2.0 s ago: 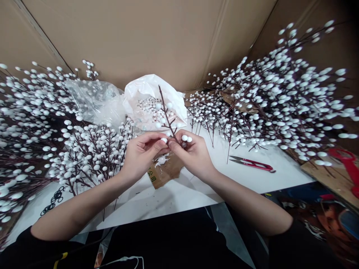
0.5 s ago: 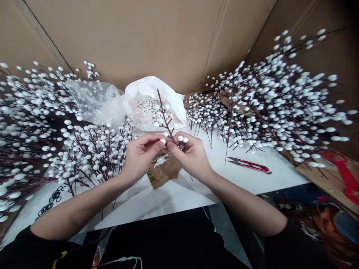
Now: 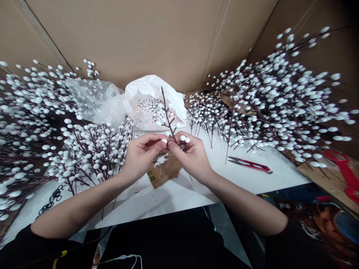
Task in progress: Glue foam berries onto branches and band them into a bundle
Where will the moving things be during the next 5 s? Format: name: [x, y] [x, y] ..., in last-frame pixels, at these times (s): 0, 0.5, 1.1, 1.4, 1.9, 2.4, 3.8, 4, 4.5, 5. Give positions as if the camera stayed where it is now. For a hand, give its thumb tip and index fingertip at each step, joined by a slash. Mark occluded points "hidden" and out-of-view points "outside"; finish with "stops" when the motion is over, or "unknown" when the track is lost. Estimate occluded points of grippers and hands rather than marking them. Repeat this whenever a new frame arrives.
brown branch with white berries: [174, 138] [174, 139] [187, 137] [191, 124] [181, 139] [182, 140] [183, 140] [172, 143] [168, 159] [175, 165]
left hand: [168, 141]/[168, 140] [169, 142]/[168, 140] [155, 138]/[150, 129] [155, 140]/[151, 133] [151, 137]/[144, 132] [149, 136]/[146, 129] [144, 137]/[150, 140] [154, 132]/[158, 133] [164, 137]/[162, 141] [170, 145]/[162, 149]
right hand: [167, 143]/[177, 149] [167, 141]/[177, 149] [178, 130]/[185, 137] [181, 118]/[187, 122] [172, 130]/[175, 134] [172, 132]/[175, 136] [178, 126]/[179, 132] [167, 138]/[170, 140] [174, 131]/[166, 136] [165, 141]/[161, 142]

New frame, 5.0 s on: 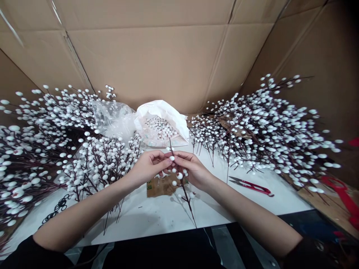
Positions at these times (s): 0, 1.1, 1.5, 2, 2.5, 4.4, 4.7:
brown branch with white berries: [181, 179] [172, 178] [172, 178] [168, 179] stops
left hand: [176, 160]/[169, 164] [166, 152]/[163, 155] [171, 155]/[168, 152] [174, 154]/[166, 152] [172, 155]/[161, 151] [171, 159]/[160, 156] [170, 155]/[160, 154]
right hand: [173, 156]/[168, 158] [173, 160]/[170, 152] [172, 163]/[169, 154] [188, 168]/[170, 145] [193, 176]/[168, 152] [183, 186]/[159, 152] [181, 176]/[163, 151]

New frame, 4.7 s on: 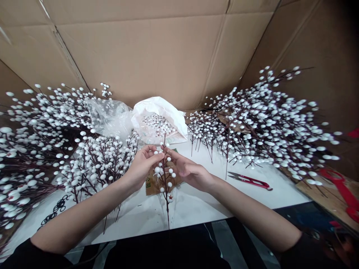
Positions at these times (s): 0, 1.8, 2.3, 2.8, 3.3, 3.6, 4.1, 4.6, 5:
brown branch with white berries: [165, 179] [187, 177] [186, 182] [188, 182] [188, 182] [189, 178] [183, 178] [185, 182] [186, 184]
white foam berry: hidden hidden [177, 129] [180, 140] [184, 144] [174, 130] [167, 150] [168, 154] [169, 156]
left hand: [167, 152]/[157, 152] [166, 129]/[164, 126] [175, 129]/[176, 128] [180, 140]/[185, 139] [183, 142]/[187, 144] [175, 132]/[176, 127] [168, 149]/[167, 147] [170, 155]/[170, 152] [171, 157]/[172, 154]
right hand: [179, 173]/[160, 149] [176, 159]/[176, 141] [173, 165]/[171, 141] [172, 168]/[171, 138] [171, 168]/[170, 142] [175, 158]/[174, 149] [177, 156]/[178, 155] [176, 159]/[180, 155] [176, 159]/[180, 155]

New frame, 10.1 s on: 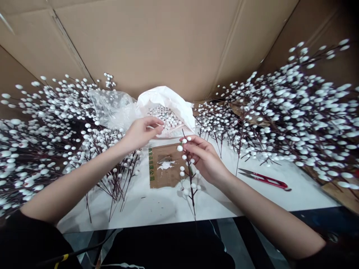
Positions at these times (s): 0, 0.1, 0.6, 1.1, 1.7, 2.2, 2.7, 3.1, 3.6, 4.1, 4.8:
brown branch with white berries: [190, 176] [191, 176] [192, 177] [195, 179] [195, 177] [191, 177] [186, 178] [177, 185] [179, 188] [180, 191] [181, 195]
white foam berry: hidden hidden hidden hidden [166, 123] [172, 144] hidden hidden hidden hidden hidden
left hand: [165, 127]/[164, 125] [162, 126]/[162, 125] [167, 128]/[164, 124] [168, 127]/[167, 122] [170, 123]/[169, 124] [172, 143]/[179, 139] [165, 138]/[169, 137] [138, 129]/[159, 133] [126, 130]/[150, 129] [129, 129]/[150, 128] [135, 129]/[153, 131]
right hand: [183, 145]/[184, 142] [183, 144]/[185, 143] [187, 147]/[184, 144] [190, 147]/[185, 146] [194, 145]/[193, 147] [188, 149]/[189, 151] [179, 152]/[179, 153] [161, 165]/[163, 169] [163, 165]/[167, 172] [163, 166]/[172, 175] [164, 171]/[161, 178]

